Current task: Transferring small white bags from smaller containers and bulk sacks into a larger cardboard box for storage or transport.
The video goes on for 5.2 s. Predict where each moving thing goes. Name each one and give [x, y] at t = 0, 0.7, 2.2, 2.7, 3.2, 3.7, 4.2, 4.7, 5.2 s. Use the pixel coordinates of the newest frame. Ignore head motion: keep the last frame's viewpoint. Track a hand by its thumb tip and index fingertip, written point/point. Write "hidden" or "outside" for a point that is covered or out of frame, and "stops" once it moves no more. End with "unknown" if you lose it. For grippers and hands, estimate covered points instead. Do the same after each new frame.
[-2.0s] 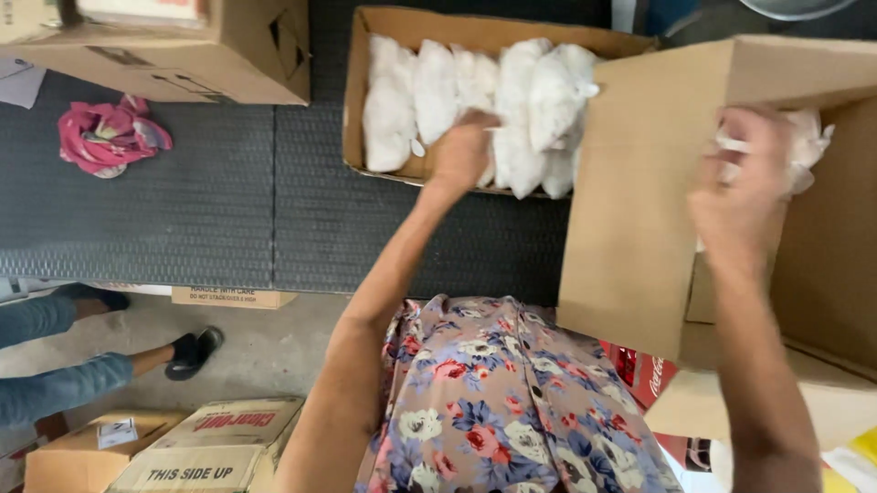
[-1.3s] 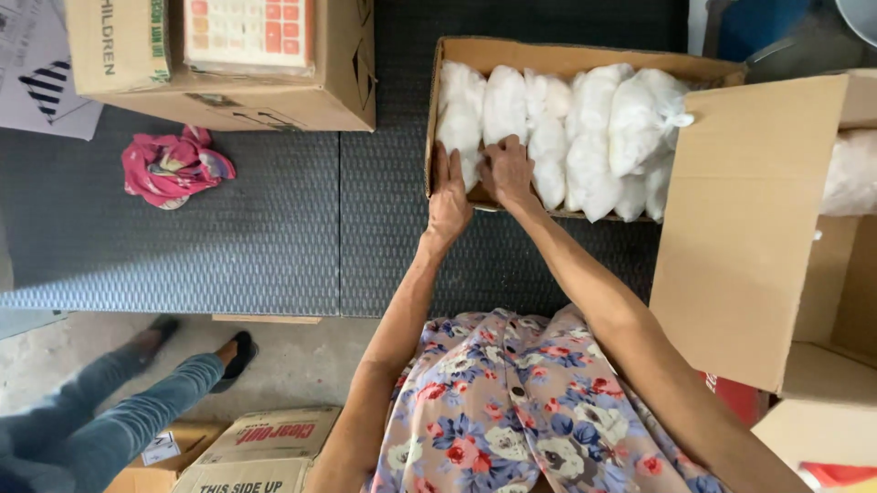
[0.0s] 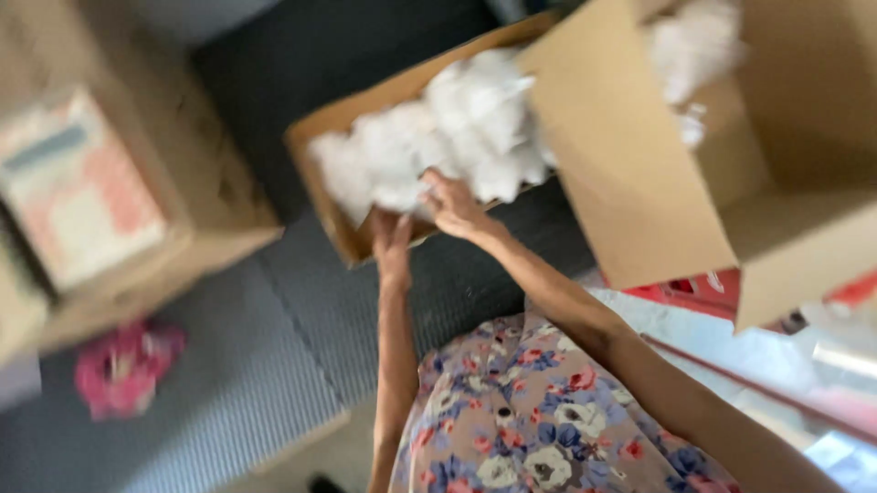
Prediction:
shallow cardboard box: [432, 140] [432, 140] [432, 140] [449, 174] [427, 227] [446, 261] stops
small white bag: [400, 185] [770, 85] [732, 154] [732, 154] [732, 154] [732, 154] [732, 154] hidden hidden
small white bag: [496, 99] [496, 99] [496, 99] [496, 99] [496, 99] [481, 211] [482, 242] [702, 168] [818, 106]
left hand: [405, 218]/[384, 197] [801, 66]/[782, 36] [473, 221]/[466, 207] [440, 265]/[441, 260] [426, 320]/[429, 309] [439, 318]/[432, 305] [470, 260]/[465, 248] [708, 196]/[698, 173] [785, 134]/[775, 113]
right hand: [422, 196]/[425, 185] outside [549, 155]/[537, 147] [475, 252]/[471, 248] [462, 302]/[455, 298] [502, 222]/[519, 188] [498, 244]/[504, 236] [778, 172]/[792, 173] outside

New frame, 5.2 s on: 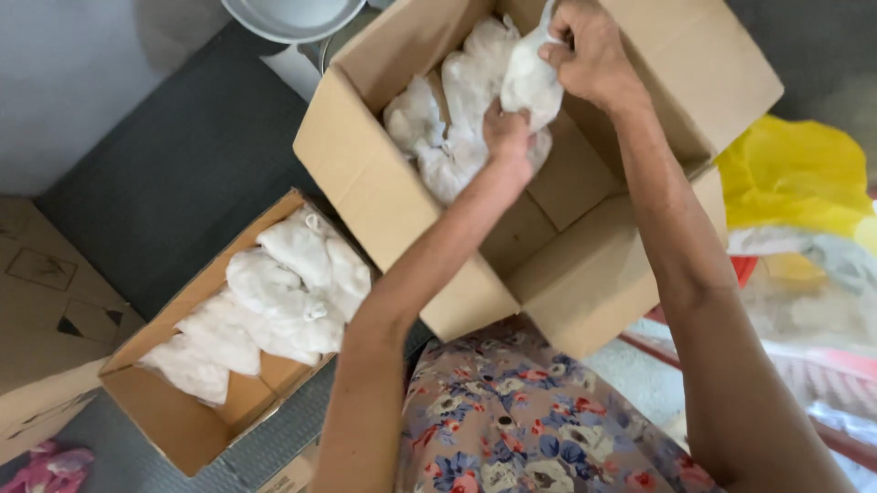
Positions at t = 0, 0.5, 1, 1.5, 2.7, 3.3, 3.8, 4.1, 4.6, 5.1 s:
small white bag: [532, 79] [509, 119] [509, 119] [509, 119] [509, 119] [509, 119] hidden hidden hidden hidden
small white bag: hidden hidden [322, 345] [365, 301] [378, 276] [375, 286] [490, 80] hidden hidden hidden
small white bag: [308, 326] [308, 326] [308, 326] [328, 316] [331, 248] [289, 285] [330, 203] [455, 106] [494, 70] hidden
left hand: [529, 110]/[521, 90] [488, 69]/[471, 47] [251, 204]/[248, 181] [348, 308]/[323, 275] [330, 254]/[317, 245] [255, 268]/[257, 263] [279, 183]/[292, 176] [431, 80]/[417, 68] [501, 57]/[487, 40] [319, 164]/[314, 151]
right hand: [545, 46]/[562, 37] [550, 54]/[545, 27] [360, 239]/[341, 222] [356, 295]/[359, 272] [394, 291]/[387, 265] [386, 261]/[375, 235] [493, 61]/[492, 34] [470, 134]/[454, 38] [482, 92]/[477, 89] [483, 90]/[468, 55]

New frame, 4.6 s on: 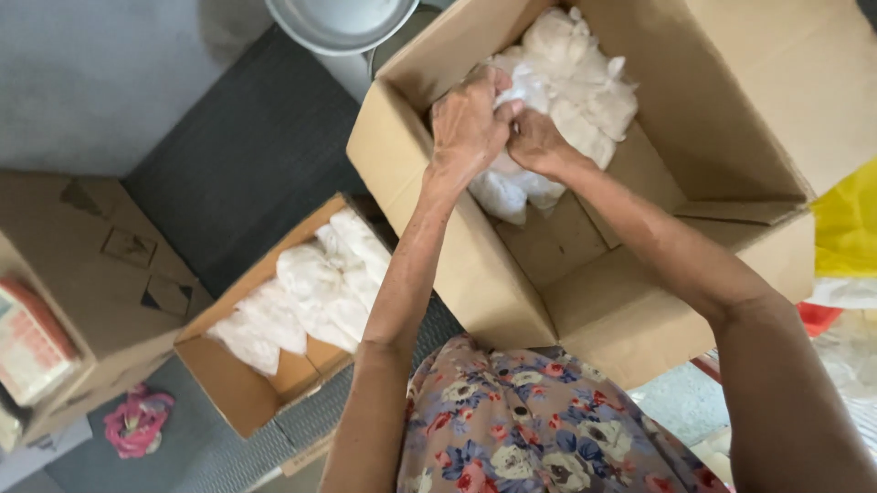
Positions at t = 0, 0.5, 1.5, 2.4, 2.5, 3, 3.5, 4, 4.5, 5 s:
small white bag: [304, 274] [304, 274] [327, 259] [322, 364] [322, 365] [332, 361] [335, 357] [339, 347] [342, 351] [325, 346]
small white bag: [271, 320] [271, 320] [271, 320] [271, 320] [271, 320] [271, 320] [278, 356] [381, 308] [372, 332] [489, 285]
left hand: [517, 103]/[504, 84] [331, 193]/[327, 180] [366, 262]/[361, 250] [288, 378]/[301, 368] [287, 380]/[296, 368] [316, 368]/[310, 362] [323, 365]/[312, 359] [325, 351]/[313, 347] [323, 360]/[316, 352] [300, 366]/[293, 354]
right hand: [504, 124]/[501, 118] [492, 143]/[478, 107] [409, 269]/[401, 242] [352, 306]/[343, 291] [359, 305]/[361, 297] [334, 310]/[325, 304] [291, 348]/[291, 348] [389, 303]/[391, 278] [369, 324]/[371, 319] [512, 267]/[511, 262]

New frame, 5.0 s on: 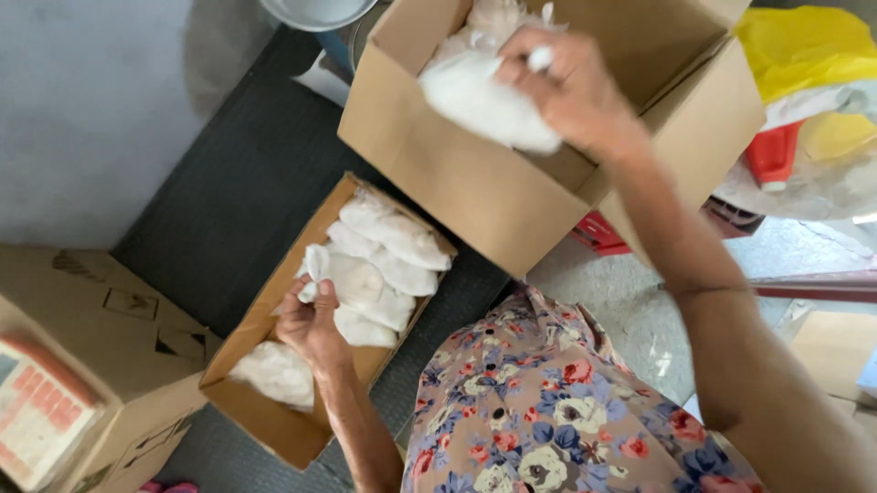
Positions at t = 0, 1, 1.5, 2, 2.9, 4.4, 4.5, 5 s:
small white bag: [345, 281] [594, 114] [580, 98] stops
small white bag: [274, 373] [274, 373] [274, 373] [273, 363] [321, 353] [343, 336] [342, 336] [338, 353]
small white bag: [408, 274] [408, 274] [408, 274] [408, 274] [408, 274] [401, 278] [405, 277] [417, 222]
left hand: [326, 282]/[317, 275] [603, 110]/[590, 79] [400, 200]/[393, 186] [324, 329]/[299, 314] [367, 289]/[361, 281] [388, 319]/[366, 298] [386, 338]/[365, 316] [385, 365]/[380, 340]
right hand: [503, 74]/[500, 74] [606, 64]/[605, 52] [551, 53]/[553, 47] [395, 218]/[392, 215] [436, 247]/[441, 212] [420, 265]/[417, 251] [419, 265]/[422, 250] [438, 209]/[440, 192]

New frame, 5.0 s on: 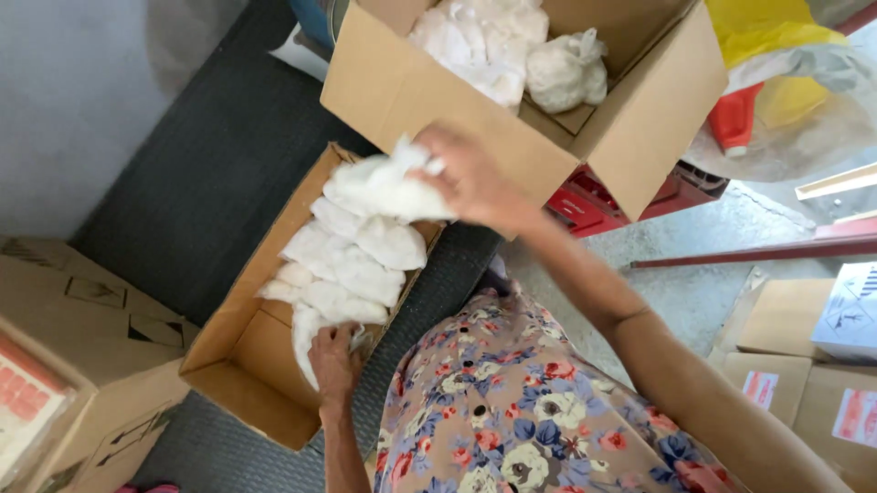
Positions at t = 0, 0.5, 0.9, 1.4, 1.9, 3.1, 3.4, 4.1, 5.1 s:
small white bag: [310, 340] [279, 348] [216, 338] [443, 135] [514, 126] [514, 126] [514, 126] [514, 126] hidden
small white bag: [391, 189] [552, 78] [552, 89] hidden hidden hidden hidden hidden hidden
small white bag: [392, 242] [392, 242] [392, 242] [392, 242] [392, 242] [361, 250] [340, 256] [482, 130] [484, 102]
small white bag: [345, 303] [345, 303] [345, 303] [345, 303] [345, 303] [345, 303] [345, 303] [345, 303] [317, 305]
left hand: [360, 350]/[354, 324] [271, 351]/[265, 356] [155, 346]/[147, 346] [420, 127]/[402, 108] [454, 166]/[441, 142] [368, 278]/[353, 264] [355, 274]/[344, 263] [403, 196]/[387, 162] [313, 310]/[303, 302]
right hand: [413, 175]/[415, 156] [553, 64]/[567, 44] [561, 77]/[563, 68] [487, 185]/[481, 100] [503, 152]/[494, 123] [368, 252]/[373, 233] [350, 250]/[353, 244] [502, 102]/[505, 94] [342, 266]/[340, 251]

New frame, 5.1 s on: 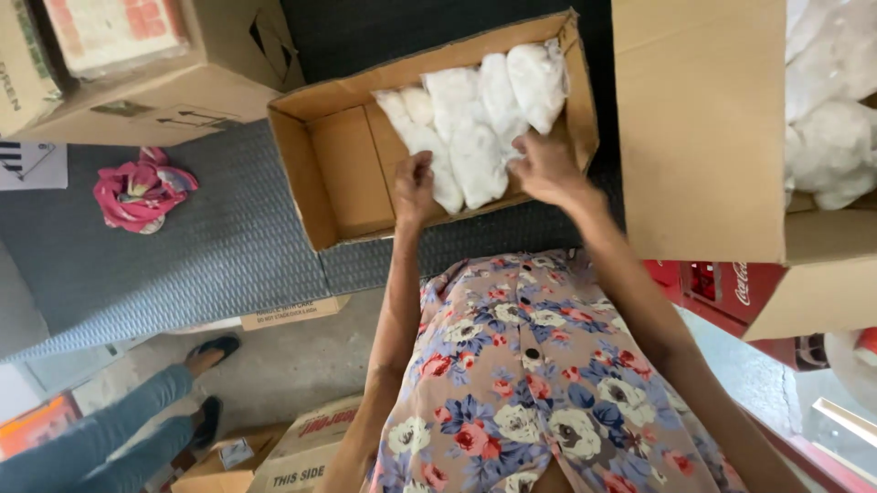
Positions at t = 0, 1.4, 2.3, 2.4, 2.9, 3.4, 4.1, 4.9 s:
small white bag: [478, 164] [515, 144] [534, 149] [535, 147] [536, 153] [517, 168] outside hidden
small white bag: [438, 171] [440, 182] [451, 201] [441, 203] [461, 178] [431, 168] [720, 47] [816, 164]
left hand: [429, 172]/[428, 157] [457, 173]/[447, 147] [448, 175]/[441, 162] [430, 167]/[419, 168] [453, 201]/[449, 174] [408, 164]/[383, 154] [608, 5]/[604, 17] [786, 151]/[805, 117]
right hand: [512, 161]/[517, 145] [514, 163]/[544, 138] [487, 172]/[490, 173] [493, 157]/[497, 149] [492, 167]/[503, 160] [513, 153]/[509, 147] outside outside

